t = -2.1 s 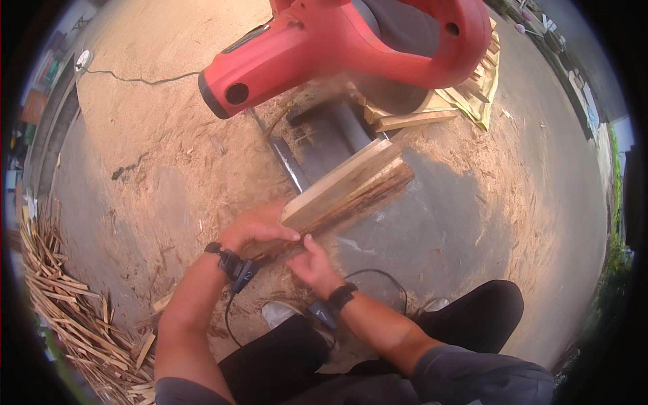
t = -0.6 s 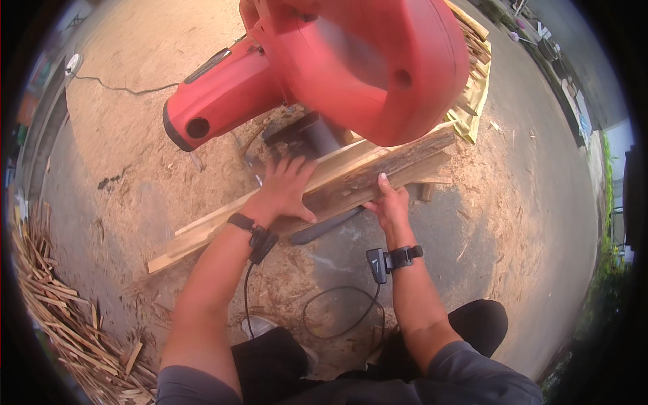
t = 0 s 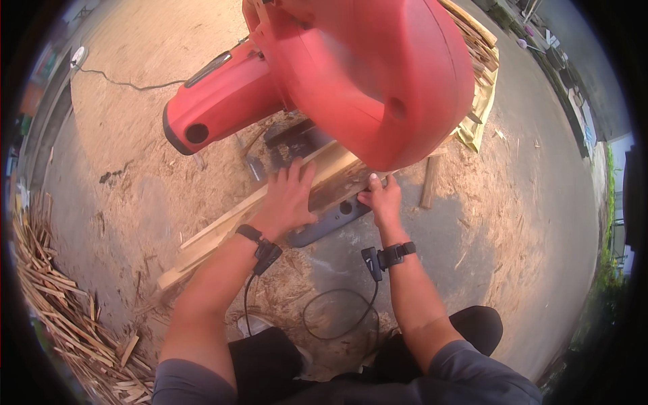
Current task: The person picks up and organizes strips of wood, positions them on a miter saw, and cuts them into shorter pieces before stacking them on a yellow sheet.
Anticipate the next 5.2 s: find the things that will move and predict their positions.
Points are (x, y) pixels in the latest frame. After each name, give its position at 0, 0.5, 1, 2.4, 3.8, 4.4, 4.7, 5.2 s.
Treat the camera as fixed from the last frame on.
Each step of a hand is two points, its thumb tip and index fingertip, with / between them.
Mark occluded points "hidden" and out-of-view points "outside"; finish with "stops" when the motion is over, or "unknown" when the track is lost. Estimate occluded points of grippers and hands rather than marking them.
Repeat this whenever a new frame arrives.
red miter saw head: (314, 66) (314, 66) (330, 55) (334, 82) (312, 78) stops
bundle of long wood strips: (309, 192) (287, 181) (272, 176) (263, 184) (244, 188) (250, 193) (252, 203) (273, 246)
left hand: (311, 215)/(311, 165) (311, 189)/(306, 143) (305, 176)/(302, 142) (310, 171)/(305, 138) (300, 180)/(288, 139) (274, 200)/(261, 155) (273, 207)/(266, 169) (290, 257)/(287, 228)
right hand: (370, 178)/(374, 174) (404, 214)/(406, 194) outside (331, 77)/(332, 59) (445, 184)/(431, 162) (279, 220)/(276, 226) (276, 206)/(266, 214) (304, 242)/(280, 233)

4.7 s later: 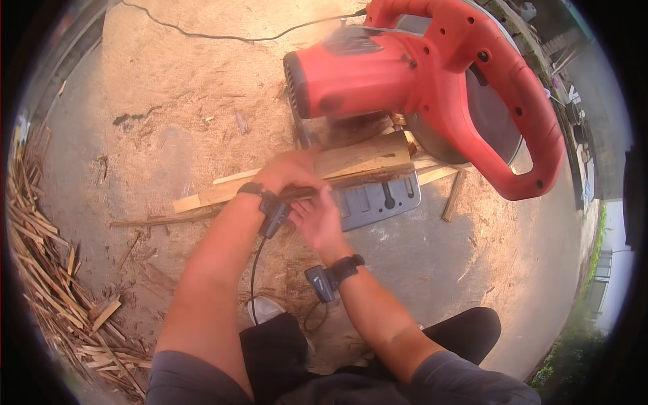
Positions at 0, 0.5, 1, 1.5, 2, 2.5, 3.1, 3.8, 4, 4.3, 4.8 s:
bundle of long wood strips: (294, 180) (310, 228) (370, 203) (368, 199) (367, 198) (377, 197) (342, 179) (342, 170) (336, 164) (333, 166) (330, 166)
brown wood offcut: hidden (361, 149) (361, 149) (369, 142) (370, 143) (376, 140) stops
left hand: (322, 189)/(316, 150) (328, 243)/(328, 213) (407, 208)/(402, 187) (360, 153)/(344, 142) (348, 153)/(347, 136) (363, 209)/(378, 171) (352, 193)/(362, 152) (358, 185)/(363, 142) stops
right hand: (319, 189)/(301, 195) (343, 230)/(314, 217) (431, 204)/(415, 196) (413, 197)/(413, 200) (409, 199)/(414, 201) (412, 198)/(414, 197) (403, 177)/(407, 174) (561, 186)/(557, 158) (552, 95)/(519, 77) (496, 65)/(475, 71) (479, 78)/(468, 78)

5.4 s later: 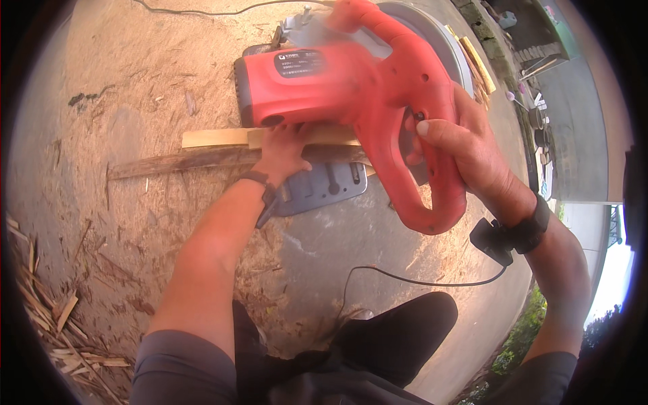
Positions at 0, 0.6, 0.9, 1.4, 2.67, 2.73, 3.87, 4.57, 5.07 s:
red miter saw head: (375, 91) (363, 112) (354, 120) (383, 73) (403, 93) stops
bundle of long wood strips: (268, 150) (232, 152) (229, 151) (257, 172) (301, 195) (302, 196) (288, 197) (286, 197) (282, 207)
long pale wood slat: hidden hidden hidden (227, 161) (318, 195) (321, 195) (347, 198) (429, 177) (418, 206)
short pale wood slat: hidden hidden hidden (312, 166) (350, 203) (351, 207) (344, 206) (447, 182) (433, 182)
left hand: (300, 163)/(306, 123) (302, 166)/(299, 135) (306, 160)/(303, 127) (304, 195)/(313, 153) (280, 198)/(292, 182) (284, 196)/(298, 182) (268, 195)/(282, 167) (269, 198)/(282, 173) (255, 207)/(260, 193)
right hand: (423, 122)/(412, 96) (397, 165)/(401, 124) (379, 184)/(387, 141) (521, 89)/(494, 68) (373, 219)/(377, 194) (370, 220)/(375, 196) (366, 209)/(368, 189) (452, 191)/(465, 171) (356, 210)/(353, 201)

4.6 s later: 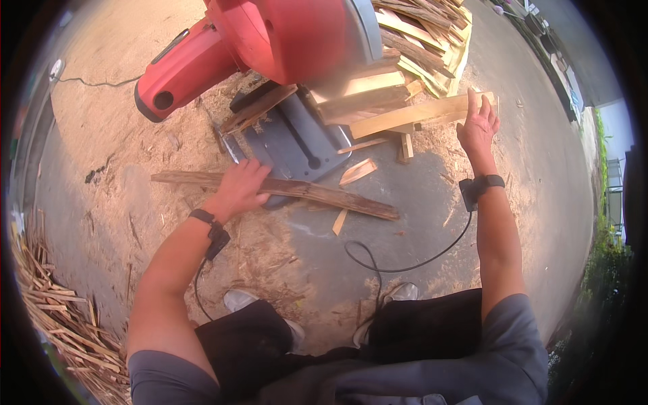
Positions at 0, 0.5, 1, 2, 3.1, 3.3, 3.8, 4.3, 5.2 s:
bundle of long wood strips: (278, 187) (277, 199) (272, 185) (236, 295) (235, 319) (263, 315) (255, 224) (285, 187) (426, 8)
long pale wood slat: (420, 113) (424, 150) stops
short pale wood slat: (454, 114) (440, 120) stops
left hand: (262, 194)/(266, 167) (252, 206)/(252, 192) (248, 192)/(242, 187) (206, 363)/(204, 361) (172, 342)/(159, 332) (202, 376)/(198, 357) (252, 284)/(259, 273) (281, 253)/(272, 242) (237, 158)/(231, 145)
right hand: (462, 122)/(465, 93) (364, 178)/(357, 170) (362, 197)/(359, 170) (284, 338)/(277, 326) (303, 328)/(287, 326) (291, 345)/(272, 339) (252, 275)/(246, 235) (304, 241)/(300, 209) (467, 54)/(473, 31)

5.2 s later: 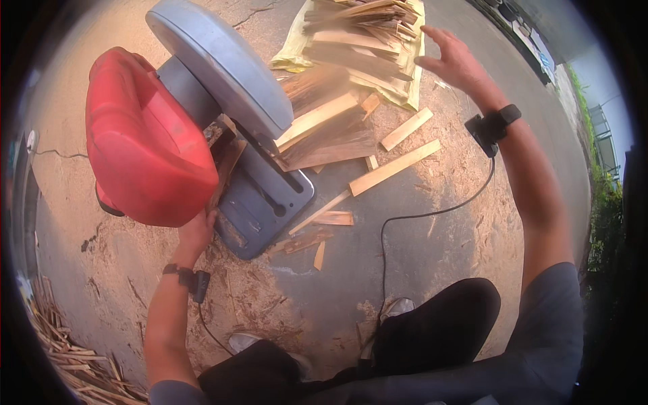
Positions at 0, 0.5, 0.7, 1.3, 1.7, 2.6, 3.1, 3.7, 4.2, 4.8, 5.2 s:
long pale wood slat: (395, 167) (397, 172) (394, 187) (390, 210) (342, 230) (355, 223) (347, 238) (359, 235) (408, 193) (396, 199) (398, 203)
brown wood offcut: (229, 167) (229, 167) (229, 167) (229, 167) (229, 167) (229, 167) (231, 169) (296, 228) (313, 261) (357, 276) (346, 288)
thin pale wood stick: (320, 212) (320, 212) (327, 206) (335, 219) hidden hidden hidden hidden (363, 205) (357, 208) (358, 210)
reddish wood scrap: (211, 211) (322, 275) (340, 237) (340, 237) hidden hidden hidden hidden hidden hidden hidden
left hand: (212, 212)/(204, 202) (286, 277)/(283, 268) (309, 251)/(315, 220) (325, 240)/(332, 224) (345, 238)/(343, 222) (234, 193)/(215, 178) (228, 192)/(220, 183) (283, 249)/(284, 239) (298, 272)/(298, 265) (338, 281)/(344, 275) (329, 287)/(331, 285)
right hand: (419, 56)/(422, 27) (398, 174)/(394, 167) (403, 194)/(401, 182) (399, 219)/(395, 205) (355, 235)/(338, 216) (346, 229)/(335, 212) (332, 248)/(319, 236) (337, 249)/(328, 242) (397, 200)/(385, 182) (386, 204)/(378, 188) (385, 207)/(375, 192)

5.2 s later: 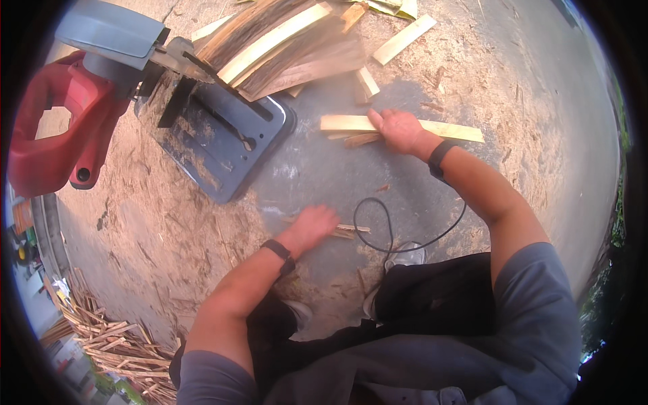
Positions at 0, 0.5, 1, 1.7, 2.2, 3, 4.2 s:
long pale wood slat: (403, 127) (399, 125) (409, 119) (508, 129) (580, 40) outside outside
brown wood offcut: (344, 229) (338, 209) (227, 225) (258, 202) (266, 174) (261, 178) (258, 275)
thin pale wood stick: (354, 137) (350, 136) (372, 129) (499, 134) (574, 51) hidden hidden
left hand: (326, 227)/(328, 225) (313, 217)/(315, 214) (204, 238)/(208, 229) (245, 216)/(240, 221) (259, 201)/(254, 191) (261, 206)/(254, 198) (276, 272)/(271, 282)
right hand: (386, 132)/(373, 115) (385, 130)/(364, 106) (393, 120)/(371, 100) (510, 149)/(513, 121) unknown

